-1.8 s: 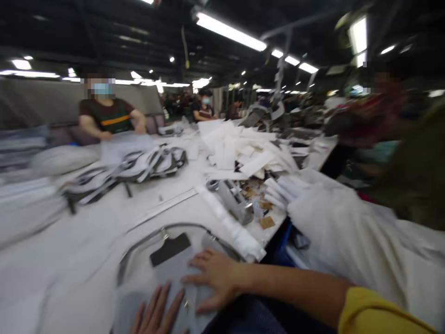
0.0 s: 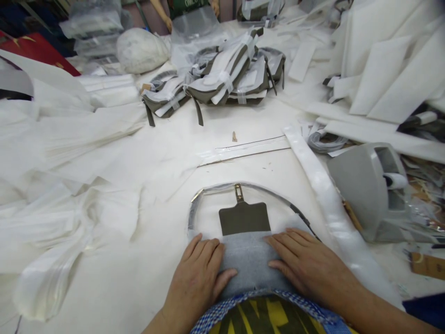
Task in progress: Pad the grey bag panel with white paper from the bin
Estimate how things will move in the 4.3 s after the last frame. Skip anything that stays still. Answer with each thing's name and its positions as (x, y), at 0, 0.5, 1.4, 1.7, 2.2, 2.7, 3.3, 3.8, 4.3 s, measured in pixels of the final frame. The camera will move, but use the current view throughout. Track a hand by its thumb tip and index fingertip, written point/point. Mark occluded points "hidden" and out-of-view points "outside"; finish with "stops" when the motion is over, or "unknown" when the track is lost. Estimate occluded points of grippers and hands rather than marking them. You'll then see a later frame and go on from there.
grey handbag with olive flap: (248, 260) (248, 259) (246, 258) (248, 256) (250, 266) (265, 300) (269, 316) (267, 322) outside
left hand: (235, 269)/(225, 247) (233, 268)/(221, 253) (232, 256)/(218, 262) (231, 257)/(219, 262) (236, 271)/(247, 260) outside/(260, 286) outside/(259, 293) outside/(255, 294) outside
right hand: (271, 260)/(266, 242) (267, 258)/(276, 252) (264, 244)/(273, 246) (270, 249)/(280, 248) (267, 244)/(277, 245) (268, 250)/(276, 241) (256, 251)/(240, 235) (276, 304)/(252, 306) (270, 317)/(253, 305)

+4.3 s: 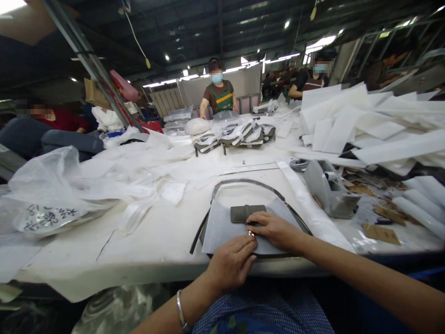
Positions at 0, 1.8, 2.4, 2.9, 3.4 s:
white foam roll: hidden hidden outside (400, 129) (278, 240)

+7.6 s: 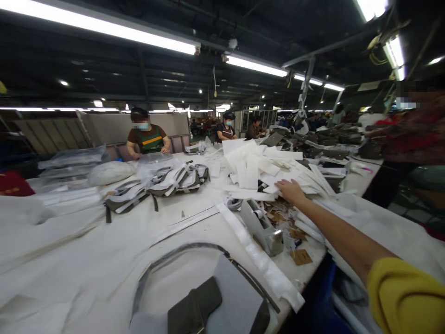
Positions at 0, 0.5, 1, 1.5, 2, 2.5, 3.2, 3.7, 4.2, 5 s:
grey handbag with olive flap: (202, 314) (194, 329) outside (206, 323) (207, 319) (205, 316) (205, 318) (204, 322) (205, 322) (202, 326)
rectangular white foam pad: hidden (241, 258) (213, 288) outside outside outside outside (195, 333) outside outside
right hand: (283, 188)/(273, 184) (216, 266)/(201, 246) (235, 316)/(221, 285) outside outside/(184, 325) (214, 324)/(173, 307) outside/(194, 332) outside/(189, 312) outside outside

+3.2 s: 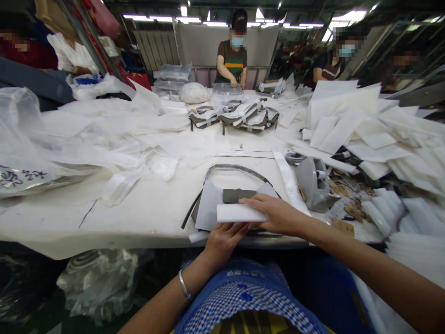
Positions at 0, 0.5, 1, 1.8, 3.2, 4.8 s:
rectangular white foam pad: (242, 213) (245, 199) (237, 213) (244, 214) (248, 213) hidden
left hand: (240, 233)/(251, 226) (239, 232)/(253, 226) (240, 233)/(249, 228) (237, 238)/(249, 230) (231, 227)/(251, 217) unknown
right hand: (252, 224)/(240, 201) (250, 217)/(244, 190) (244, 224)/(233, 212) (245, 224)/(232, 214) (266, 237)/(258, 221) unknown

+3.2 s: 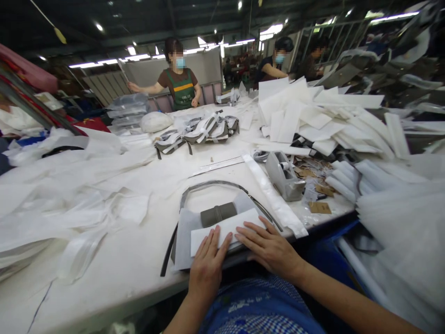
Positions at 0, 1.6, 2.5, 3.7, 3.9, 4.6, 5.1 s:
grey handbag with olive flap: (219, 230) hidden (217, 237) (205, 232) (205, 231) stops
rectangular white foam pad: (227, 231) hidden (222, 232) (209, 220) (208, 220) stops

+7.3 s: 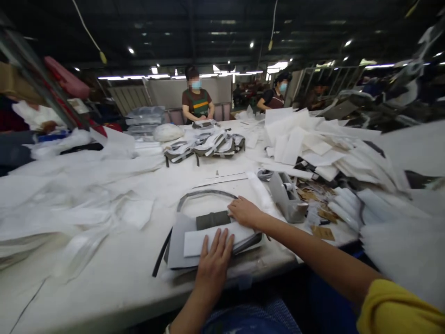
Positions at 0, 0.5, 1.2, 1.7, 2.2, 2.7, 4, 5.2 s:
translucent white wrapping strip: (233, 206) (232, 200) (226, 200) (226, 197) (234, 203) (230, 191) (239, 237) (242, 234)
right hand: (229, 215)/(229, 210) (227, 204)/(234, 203) (227, 205)/(229, 203) (229, 200)/(226, 188) (236, 198)/(237, 198) (229, 183)/(230, 173) (251, 245)/(244, 241) (251, 244)/(244, 232)

